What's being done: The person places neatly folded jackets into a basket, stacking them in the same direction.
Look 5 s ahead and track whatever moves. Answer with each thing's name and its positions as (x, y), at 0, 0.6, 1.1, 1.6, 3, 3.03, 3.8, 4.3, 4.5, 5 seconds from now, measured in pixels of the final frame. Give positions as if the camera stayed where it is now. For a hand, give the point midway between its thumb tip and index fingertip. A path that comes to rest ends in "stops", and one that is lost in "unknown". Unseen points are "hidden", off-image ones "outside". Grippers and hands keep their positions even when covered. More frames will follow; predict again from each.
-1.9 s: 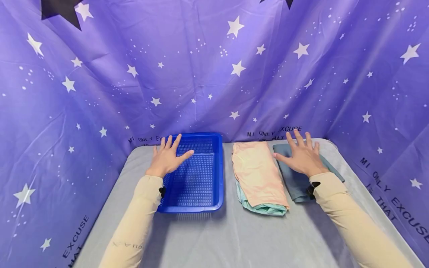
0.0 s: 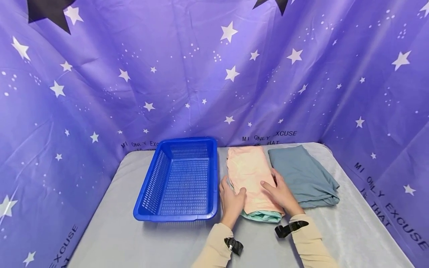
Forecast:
stack of folded pink and mint jackets: (253, 182) (253, 183) (253, 183) (253, 183) (255, 186) (255, 186) (255, 180) (240, 174) (232, 172) (212, 168)
left hand: (238, 183) (236, 180) (239, 181) (242, 184) (243, 184) (243, 183) (242, 177) (228, 168) (220, 165) (199, 161)
right hand: (271, 175) (272, 177) (271, 179) (269, 180) (272, 180) (272, 180) (272, 172) (257, 164) (249, 161) (230, 157)

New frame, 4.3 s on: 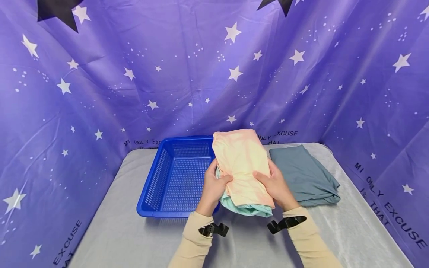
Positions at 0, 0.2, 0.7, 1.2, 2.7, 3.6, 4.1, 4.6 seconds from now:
stack of folded pink and mint jackets: (242, 172) (234, 170) (215, 165) (200, 168) (192, 175) (192, 180) stops
left hand: (230, 166) (222, 163) (202, 159) (187, 159) (180, 165) (188, 173) (185, 175) (185, 177)
right hand: (259, 163) (252, 160) (232, 155) (216, 158) (208, 165) (201, 189) (205, 201) (209, 203)

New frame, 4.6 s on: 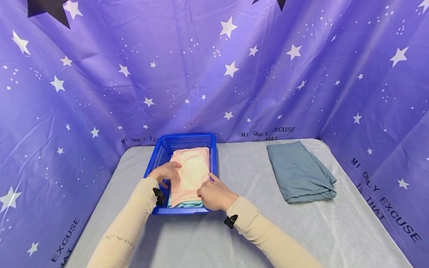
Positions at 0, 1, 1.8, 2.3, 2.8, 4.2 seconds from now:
left hand: (182, 175) (203, 154) (257, 168) (276, 177) (287, 181) (286, 180)
right hand: (206, 200) (231, 177) (301, 172) (327, 173) (326, 174) (310, 179)

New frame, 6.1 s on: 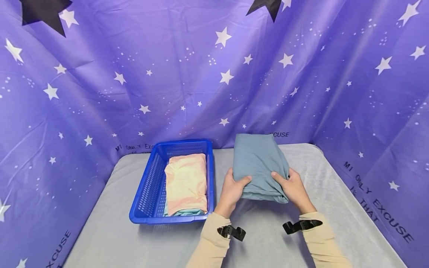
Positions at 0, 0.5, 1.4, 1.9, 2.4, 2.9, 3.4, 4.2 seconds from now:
folded gray-blue jacket: (260, 167) (243, 165) (219, 169) (207, 172) (195, 173) (190, 174) (189, 178) (187, 181)
left hand: (250, 173) (233, 171) (206, 176) (194, 179) (182, 180) (176, 180) (174, 183) (181, 188)
right hand: (276, 170) (261, 168) (237, 176) (226, 178) (215, 178) (210, 177) (211, 180) (205, 191)

